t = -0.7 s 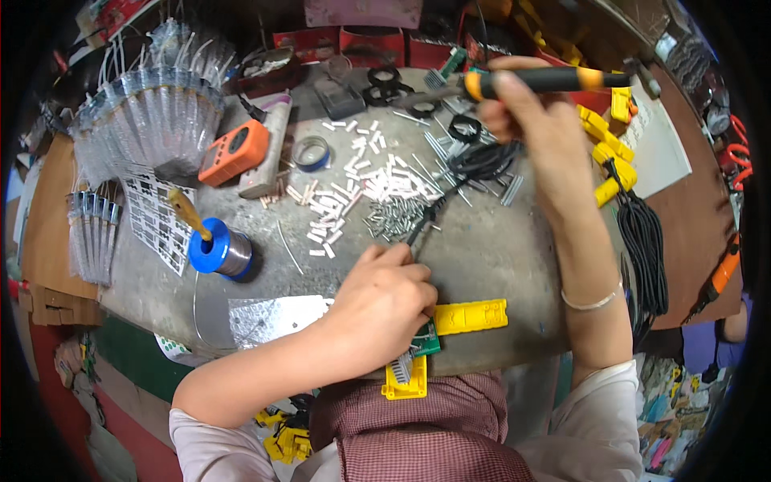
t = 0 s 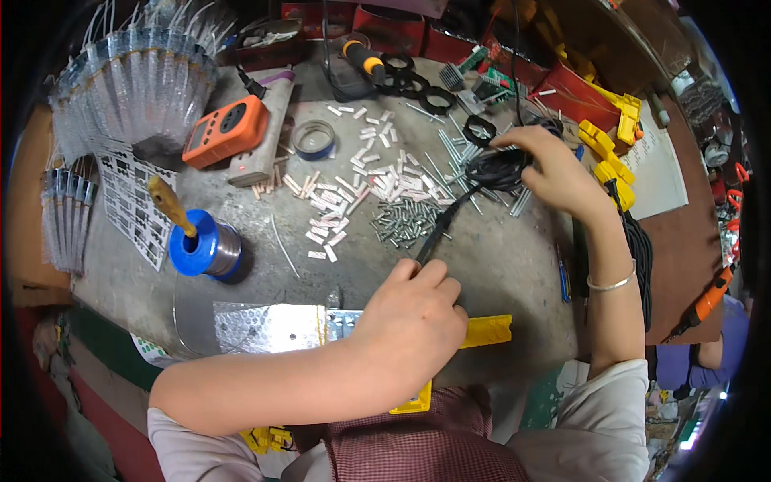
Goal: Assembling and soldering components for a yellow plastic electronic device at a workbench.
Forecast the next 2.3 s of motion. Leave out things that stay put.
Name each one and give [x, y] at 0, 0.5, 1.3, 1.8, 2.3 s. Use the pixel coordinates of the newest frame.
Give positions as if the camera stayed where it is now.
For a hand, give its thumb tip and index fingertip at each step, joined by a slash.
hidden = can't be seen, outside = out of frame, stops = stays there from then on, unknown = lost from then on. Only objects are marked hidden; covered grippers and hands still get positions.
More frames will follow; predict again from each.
coiled black power cord: [499, 167] [571, 174] [565, 235] stops
green circuit board: hidden hidden [424, 345] [412, 357] [413, 357]
finned metal heat sink: hidden hidden [390, 385] [376, 398] [377, 402]
left hand: [434, 338]/[440, 326] [424, 352]/[437, 338] [389, 402]/[391, 370] [379, 417]/[392, 379] [386, 328]/[393, 314]
right hand: [532, 168]/[500, 139] [587, 189]/[576, 162] [456, 374]/[463, 320] [422, 393]/[440, 353] [422, 391]/[436, 357]

